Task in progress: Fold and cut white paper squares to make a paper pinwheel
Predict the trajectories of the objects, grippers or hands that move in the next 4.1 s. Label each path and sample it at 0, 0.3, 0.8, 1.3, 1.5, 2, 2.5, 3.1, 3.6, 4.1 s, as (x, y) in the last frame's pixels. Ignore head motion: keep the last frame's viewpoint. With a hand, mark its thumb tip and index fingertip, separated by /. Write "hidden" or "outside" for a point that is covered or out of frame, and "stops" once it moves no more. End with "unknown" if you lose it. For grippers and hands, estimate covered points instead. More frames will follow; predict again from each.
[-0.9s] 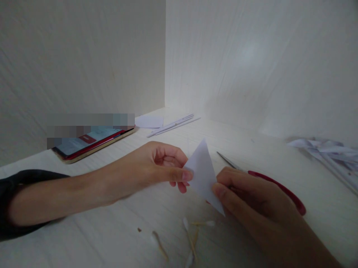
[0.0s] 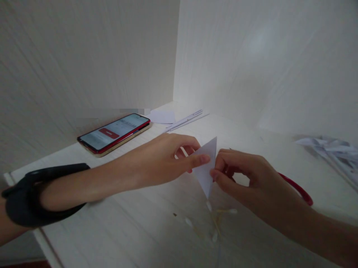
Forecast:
white paper square: (205, 167) (178, 164) (148, 173) (147, 168) (141, 170) (136, 170) (140, 170) (145, 181) (154, 180) (193, 177)
left hand: (208, 158)/(198, 168) (185, 153)/(178, 164) (159, 160)/(153, 171) (143, 158)/(142, 164) (139, 162)/(149, 170) (140, 166)/(158, 164) (135, 169)/(154, 166) (144, 176)/(155, 168) (160, 177)/(169, 167) (196, 172)/(201, 168)
right hand: (216, 174)/(222, 186) (188, 167)/(187, 179) (153, 173)/(159, 178) (172, 162)/(165, 165) (172, 163)/(165, 163) (160, 163)/(158, 159) (171, 171)/(167, 185) (182, 193)/(172, 206) (181, 161)/(187, 158) (228, 179)/(229, 191)

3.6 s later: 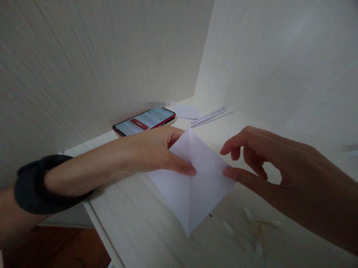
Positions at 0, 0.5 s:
white paper square: (191, 177) (232, 179)
left hand: (198, 174)/(205, 166) (241, 176)/(241, 171)
right hand: (224, 162)/(228, 159) (276, 189)/(277, 202)

